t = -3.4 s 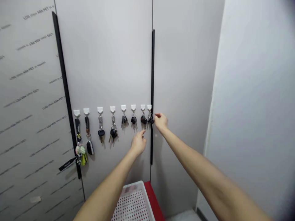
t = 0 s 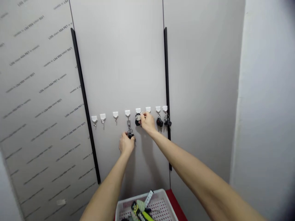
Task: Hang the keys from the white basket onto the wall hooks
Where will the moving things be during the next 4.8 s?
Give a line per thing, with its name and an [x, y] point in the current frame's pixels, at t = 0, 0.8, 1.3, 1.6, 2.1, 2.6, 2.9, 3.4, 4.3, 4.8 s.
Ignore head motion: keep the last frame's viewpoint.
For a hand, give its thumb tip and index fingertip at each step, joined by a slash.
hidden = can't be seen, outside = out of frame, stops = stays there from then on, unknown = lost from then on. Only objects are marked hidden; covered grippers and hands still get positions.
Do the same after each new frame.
keychain with lime tag and pale green charms: [142, 211] [142, 211] [142, 211] [142, 211] [142, 211] [142, 211] [142, 211] [142, 211] [138, 216] [132, 216]
larger black key bunch on silver clip: [130, 133] [141, 199] hidden hidden hidden hidden hidden hidden hidden hidden
ring of black-headed keys: [150, 124] [150, 124] [152, 122] [153, 108] hidden hidden hidden hidden hidden hidden
key bunch with dark red fob: [159, 123] [159, 123] [160, 119] [168, 106] hidden hidden hidden hidden hidden hidden
bunch of black and silver keys: [167, 123] [167, 123] [167, 123] [167, 123] [167, 120] [154, 172] hidden hidden hidden hidden
left hand: [134, 137]/[130, 135] [139, 198]/[141, 197] [156, 122]/[155, 124] [156, 110]/[155, 111] [170, 117]/[171, 118] [155, 167]/[155, 168] [142, 195]/[141, 193] [122, 159]/[129, 183] [132, 212]/[134, 208] [129, 198]/[138, 208]
right hand: [142, 115]/[140, 116] [152, 180]/[149, 180] [161, 119]/[161, 119] [170, 107]/[170, 107] [172, 114]/[171, 117] [157, 164]/[158, 170] [153, 192]/[157, 202] [142, 156]/[142, 178] [139, 207]/[140, 210] [138, 203]/[137, 199]

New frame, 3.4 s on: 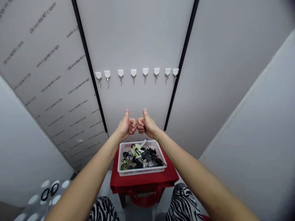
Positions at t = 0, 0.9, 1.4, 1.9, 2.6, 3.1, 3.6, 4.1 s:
keychain with lime tag and pale green charms: [138, 149] [136, 151] [133, 149] [137, 152] [131, 153] [134, 151] [122, 126] [104, 111]
left hand: [127, 109]/[133, 126] [132, 148]/[134, 146] [131, 138]/[138, 144] [140, 144]/[141, 149] [126, 133]/[130, 134] [131, 134]/[134, 137] [123, 116]/[123, 116] [101, 94]/[102, 98]
right hand: [145, 109]/[144, 124] [138, 146]/[138, 148] [138, 140]/[138, 138] [137, 142]/[135, 142] [138, 154]/[133, 150] [133, 137]/[129, 137] [116, 108]/[114, 109] [91, 86]/[94, 85]

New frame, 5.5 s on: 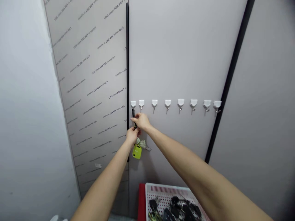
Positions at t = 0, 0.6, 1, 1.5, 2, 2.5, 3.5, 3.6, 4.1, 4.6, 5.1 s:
car key fob with braided strap: hidden outside outside [167, 202] [168, 185] [172, 181] [142, 130] [144, 131] [141, 125] [142, 128] [142, 128]
left hand: [140, 128]/[139, 130] [135, 143]/[131, 137] [171, 211]/[170, 200] [171, 198]/[168, 193] [168, 182]/[163, 179] [172, 181]/[168, 172] [144, 119]/[144, 120] [144, 121]/[143, 122] [144, 135]/[143, 130] [174, 215]/[177, 206] [171, 206]/[173, 205]
right hand: [131, 119]/[134, 118] [163, 163]/[160, 160] [185, 218]/[177, 209] [189, 219]/[179, 209] [177, 199]/[171, 195] [171, 166]/[170, 156] [142, 113]/[141, 110] [143, 114]/[142, 112] [152, 130]/[150, 127] [187, 211]/[181, 208] [191, 213]/[183, 209]

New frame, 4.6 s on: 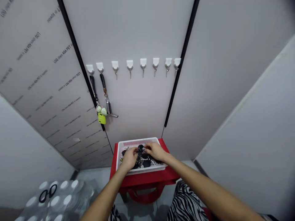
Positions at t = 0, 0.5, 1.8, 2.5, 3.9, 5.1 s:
black keys on silver clip: hidden hidden [135, 137] [119, 88] [118, 91] [118, 91]
left hand: [137, 155]/[140, 150] [135, 151]/[137, 150] [134, 130]/[137, 133] [118, 75]/[120, 82] [137, 159]/[138, 160] [130, 148]/[130, 146]
right hand: [146, 150]/[143, 150] [148, 151]/[144, 150] [133, 125]/[133, 126] unknown

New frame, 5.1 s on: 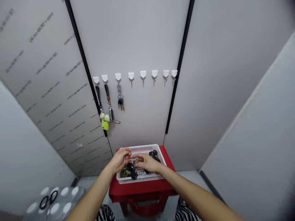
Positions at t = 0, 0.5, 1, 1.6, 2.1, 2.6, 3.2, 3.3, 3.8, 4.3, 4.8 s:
larger black key bunch on silver clip: [132, 170] [135, 168] [138, 153] [135, 143] [133, 100] stops
left hand: [130, 153]/[131, 152] [131, 167]/[133, 165] [135, 151]/[136, 151] [129, 128]/[130, 128] [129, 104]/[131, 97] [129, 107]/[130, 101] [143, 167]/[145, 164] [145, 170]/[146, 166] [144, 163]/[144, 156] [138, 157]/[138, 155] [142, 153]/[142, 149]
right hand: [135, 166]/[130, 161] [140, 167]/[135, 164] [142, 152]/[140, 147] [131, 135]/[129, 136] [129, 88]/[129, 92] unknown

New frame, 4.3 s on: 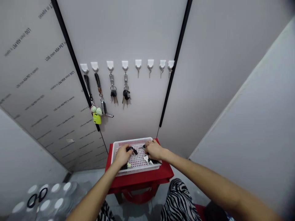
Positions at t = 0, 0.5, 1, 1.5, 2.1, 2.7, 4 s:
small bunch of black keys: [146, 147] [141, 146] [142, 117] [139, 78] [139, 80] stops
ring of black-headed keys: [131, 150] [133, 149] [135, 147] [135, 147] [135, 147] [134, 149] [155, 81]
left hand: [132, 150]/[133, 149] [136, 146]/[137, 142] [138, 120]/[137, 115] [138, 84]/[137, 76] [130, 119]/[132, 114] [130, 153]/[133, 148] [153, 94]/[153, 87]
right hand: [149, 154]/[148, 155] [143, 139]/[143, 141] [143, 110]/[142, 112] [141, 69]/[139, 71] [144, 102]/[141, 101] [139, 147]/[137, 147] [158, 75]/[156, 77]

